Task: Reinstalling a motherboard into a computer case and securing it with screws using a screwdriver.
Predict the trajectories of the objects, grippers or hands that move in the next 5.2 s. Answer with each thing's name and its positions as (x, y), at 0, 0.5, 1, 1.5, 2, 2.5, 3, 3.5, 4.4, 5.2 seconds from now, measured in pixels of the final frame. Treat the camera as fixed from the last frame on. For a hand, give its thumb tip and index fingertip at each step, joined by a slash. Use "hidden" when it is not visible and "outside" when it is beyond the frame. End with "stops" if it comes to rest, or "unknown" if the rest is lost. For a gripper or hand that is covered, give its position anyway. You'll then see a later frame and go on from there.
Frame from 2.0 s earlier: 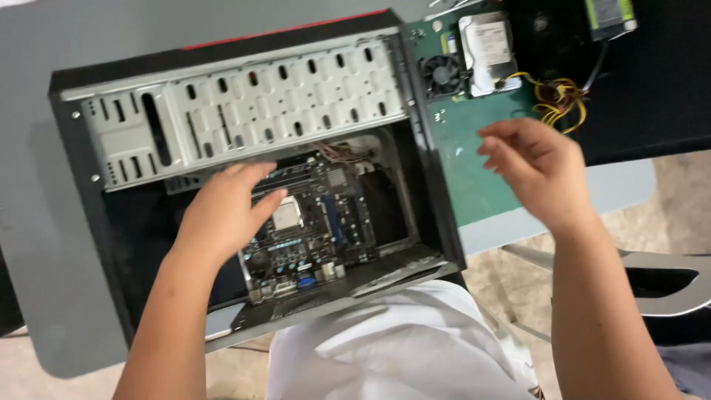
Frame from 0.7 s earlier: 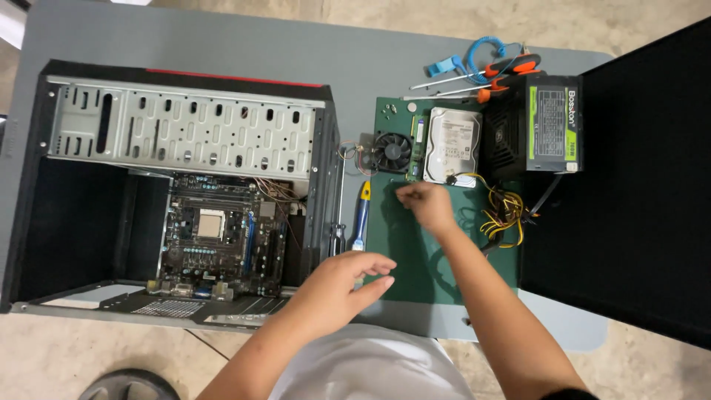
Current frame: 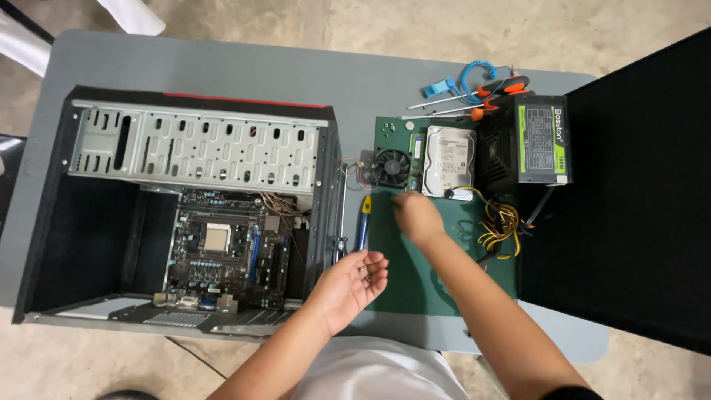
long screwdriver with black and clear handle: (341, 233) hidden hidden hidden hidden (347, 255) (348, 261) (342, 266) (229, 323) (230, 324)
small silver screws: (366, 279) (308, 269) (259, 256) (196, 256) (203, 266) (196, 256) (206, 254) (205, 247) (192, 242) (189, 242)
left hand: (364, 250)/(379, 257) (297, 242)/(332, 241) (244, 225)/(273, 225) (204, 229)/(228, 231) (203, 250)/(237, 240) (193, 252)/(228, 229) (217, 238)/(237, 226) (214, 231)/(234, 220) (198, 217)/(210, 218) (195, 218)/(209, 217)
right hand: (397, 209)/(393, 205) (412, 211)/(403, 200) (247, 255)/(247, 238) (372, 244)/(376, 242) (380, 239)/(386, 240) (371, 269)/(376, 275) (351, 272)/(371, 270) (340, 287)/(371, 275) (247, 363)/(263, 326) (247, 362)/(265, 326)

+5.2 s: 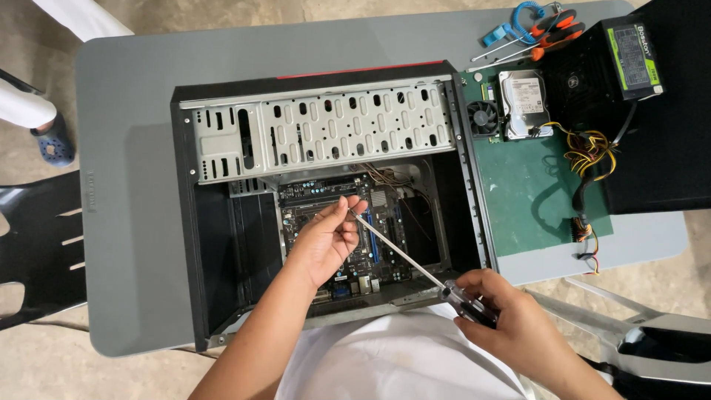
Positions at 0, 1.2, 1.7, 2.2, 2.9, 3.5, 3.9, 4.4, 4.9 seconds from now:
long screwdriver with black and clear handle: (444, 289) (511, 273) (435, 278) (427, 278) (410, 280) (390, 288) (386, 290) (388, 287) (396, 286)
left hand: (347, 203)/(356, 200) (322, 201)/(337, 198) (329, 204)/(340, 202) (330, 204)/(342, 202) (333, 205)/(346, 203) (331, 202)/(344, 198) (330, 202)/(343, 199) (331, 204)/(342, 196) (327, 198)/(353, 182)
right hand: (460, 322)/(459, 286) (592, 289)/(614, 272) (456, 290)/(471, 274) (449, 294)/(463, 276) (429, 305)/(418, 285) (414, 316)/(408, 303) (420, 319)/(376, 297) (419, 311)/(388, 275) (395, 297)/(425, 289)

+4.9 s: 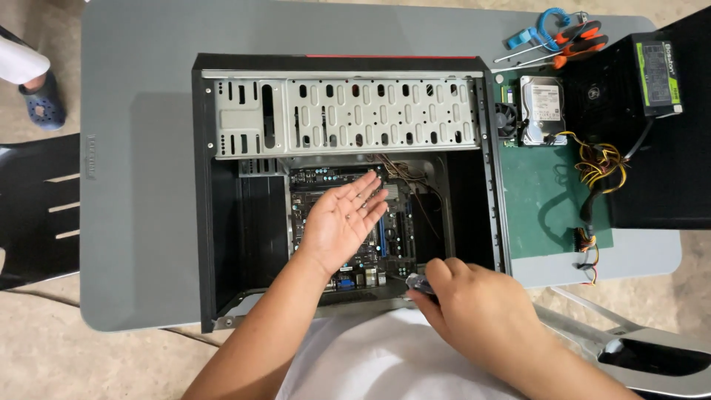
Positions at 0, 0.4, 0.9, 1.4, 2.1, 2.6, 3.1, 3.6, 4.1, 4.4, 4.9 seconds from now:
long screwdriver with black and clear handle: (414, 282) (419, 278) (422, 278) (411, 285) (418, 277) (430, 282) (415, 287) (429, 278) (462, 234) (453, 236) (459, 234)
small silver screws: (354, 212) (344, 217) (344, 215) (354, 213) (356, 218) (361, 212) (359, 211) (355, 211) (341, 204) (344, 202) (348, 201)
left hand: (349, 188)/(374, 174) (338, 193)/(358, 187) (344, 197)/(349, 190) (358, 200)/(364, 183) (364, 194)/(369, 192) (367, 188)/(372, 191) (366, 188)/(373, 191) (358, 186)/(368, 191) (333, 188)/(341, 184) (339, 187)/(348, 187) (343, 185)/(352, 191)
right hand: (413, 294)/(444, 288) (425, 296)/(424, 266) (425, 289)/(460, 284) (437, 302)/(419, 280) (419, 283)/(449, 284) (449, 298)/(460, 291) (461, 309)/(439, 301) (440, 272)/(482, 289) (536, 255)/(533, 250) (520, 252)/(520, 249) (531, 250)/(529, 243)

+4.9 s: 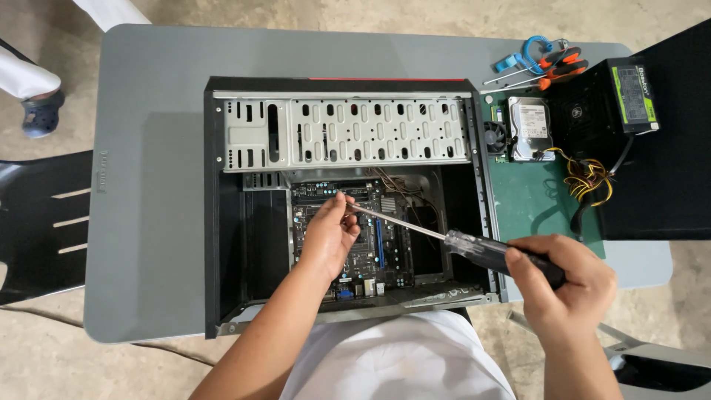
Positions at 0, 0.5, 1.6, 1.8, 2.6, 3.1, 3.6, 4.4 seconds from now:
long screwdriver with black and clear handle: (450, 239) (470, 233) (427, 214) (424, 214) (406, 201) (398, 191) (391, 189) (400, 191)
small silver screws: (347, 212) (342, 221) (348, 220) (348, 220) (345, 221) (343, 220) (348, 219) (353, 225)
left hand: (342, 197)/(351, 202) (343, 193)/(354, 190) (336, 200)/(357, 189) (338, 201)/(358, 190) (336, 201)/(353, 191) (337, 200)/(353, 190) (340, 199)/(358, 187) (350, 208)/(370, 185)
right hand: (516, 252)/(515, 246) (550, 254)/(562, 241) (455, 214)/(464, 209) (453, 212)/(462, 209) (400, 201)/(425, 191) (399, 176)/(417, 167) (392, 180)/(414, 168) (401, 182)/(417, 174)

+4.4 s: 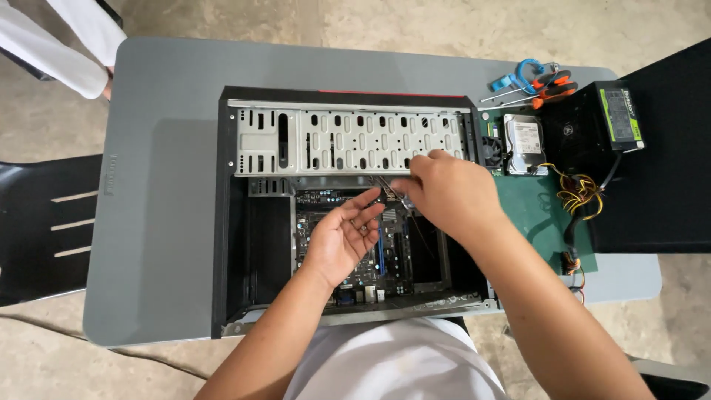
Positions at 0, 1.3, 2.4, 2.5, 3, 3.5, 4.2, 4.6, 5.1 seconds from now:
long screwdriver with black and clear handle: (404, 197) (411, 200) (417, 207) (422, 210) (422, 206) (444, 211) (475, 258) (474, 261) (468, 271)
small silver screws: (358, 230) (351, 229) (360, 227) (360, 232) (357, 232) (339, 235) (329, 229) (332, 232) (330, 239)
left hand: (355, 213)/(374, 192) (346, 208)/(357, 200) (367, 205)/(370, 203) (368, 209)/(373, 209) (355, 222)/(366, 218) (334, 234)/(339, 237) (325, 223)/(321, 234) (331, 226)/(324, 232) (331, 232)/(322, 238)
right hand: (405, 188)/(421, 181) (416, 215)/(421, 180) (421, 204)/(437, 196) (426, 229)/(427, 193) (431, 197)/(445, 199) (463, 201)/(470, 205) (548, 256)/(544, 252) (550, 260)/(549, 258) (546, 279)/(542, 278)

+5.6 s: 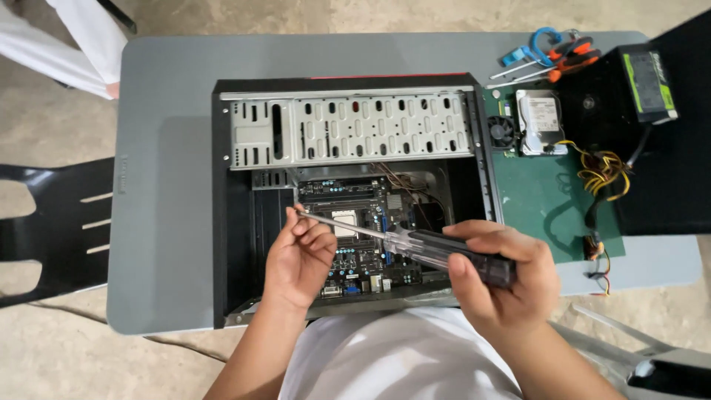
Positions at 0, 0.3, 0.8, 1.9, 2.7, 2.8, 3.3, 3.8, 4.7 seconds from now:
long screwdriver with black and clear handle: (396, 239) (382, 225) (319, 193) (292, 260) (276, 278) hidden hidden hidden hidden
left hand: (290, 207)/(297, 209) (284, 206)/(303, 201) (261, 201)/(270, 199) (257, 200)/(269, 199) (254, 201)/(264, 200) stops
right hand: (457, 260)/(482, 248) (453, 238)/(479, 229) (333, 176)/(345, 167) (295, 254)/(300, 250) (290, 299)/(269, 294) (270, 299)/(297, 281) (257, 292)/(286, 270) (270, 288)/(245, 262) (275, 286)/(237, 265)

